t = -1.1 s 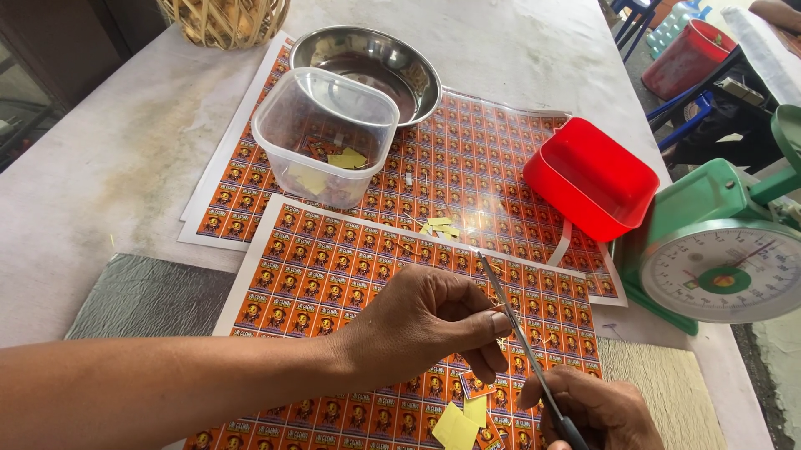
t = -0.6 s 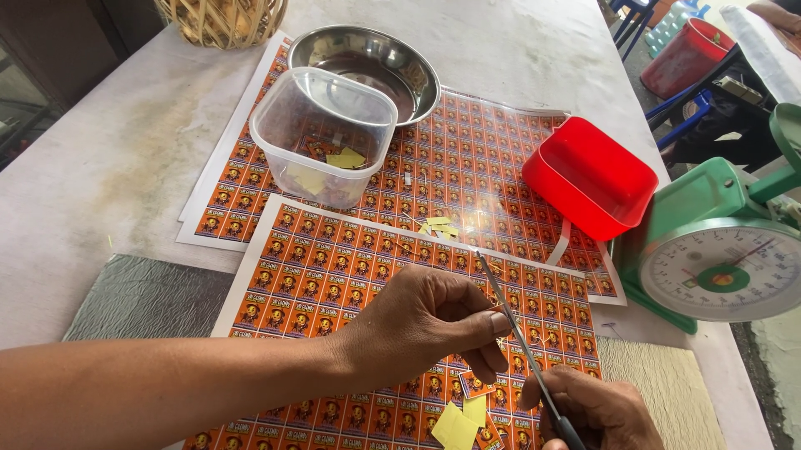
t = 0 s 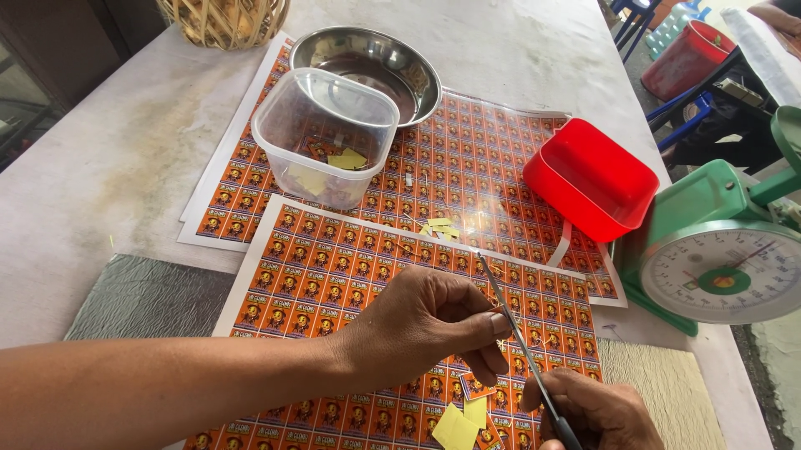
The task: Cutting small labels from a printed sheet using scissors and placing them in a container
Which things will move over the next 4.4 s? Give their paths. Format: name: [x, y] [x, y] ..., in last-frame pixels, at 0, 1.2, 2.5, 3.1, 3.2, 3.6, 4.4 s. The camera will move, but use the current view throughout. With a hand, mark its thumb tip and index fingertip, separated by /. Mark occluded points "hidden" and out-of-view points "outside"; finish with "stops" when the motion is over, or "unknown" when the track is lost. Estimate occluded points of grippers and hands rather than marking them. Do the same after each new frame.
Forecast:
black-handled scissors: [534, 371] [550, 363] [550, 362] [540, 369] stops
small orange printed label: [494, 310] [486, 307] [488, 295] [493, 298] stops
left hand: [509, 327]/[507, 344] [501, 321]/[514, 312] [502, 308]/[496, 329] [506, 316]/[506, 339] [506, 316]/[506, 346] [509, 318]/[513, 342] [512, 317]/[507, 349]
right hand: [528, 430]/[520, 411] [537, 412]/[526, 395] [561, 425]/[520, 397] [542, 414]/[518, 398] [533, 411]/[519, 400] stops

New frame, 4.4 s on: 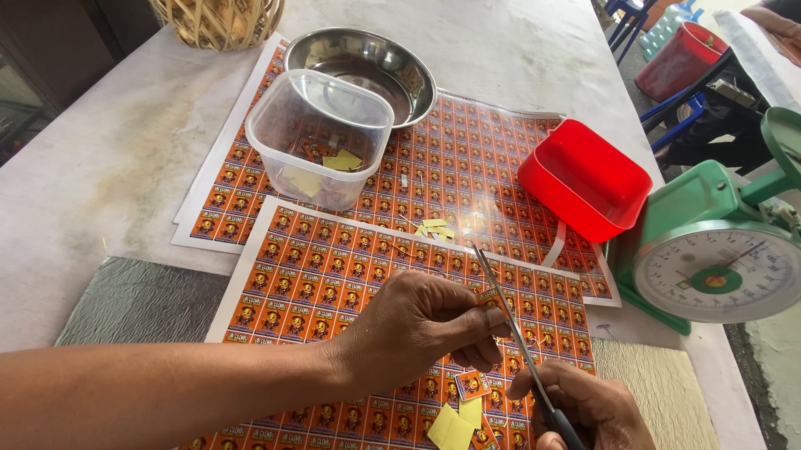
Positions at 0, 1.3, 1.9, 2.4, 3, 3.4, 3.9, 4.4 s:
black-handled scissors: [533, 370] [535, 369] [538, 365] [539, 365] [539, 365] [539, 366] [537, 365] [561, 352]
left hand: [506, 317]/[502, 348] [504, 318]/[517, 334] [495, 301]/[507, 319] [492, 299]/[504, 318] [493, 300]/[504, 320] [491, 299]/[501, 322] [492, 298]/[499, 319] [491, 309]/[502, 308]
right hand: [528, 413]/[512, 399] [531, 410]/[516, 401] [528, 408]/[520, 394] [534, 406]/[521, 397] [540, 412]/[521, 392] [539, 413]/[522, 394] [529, 424]/[529, 385] [558, 412]/[553, 363]

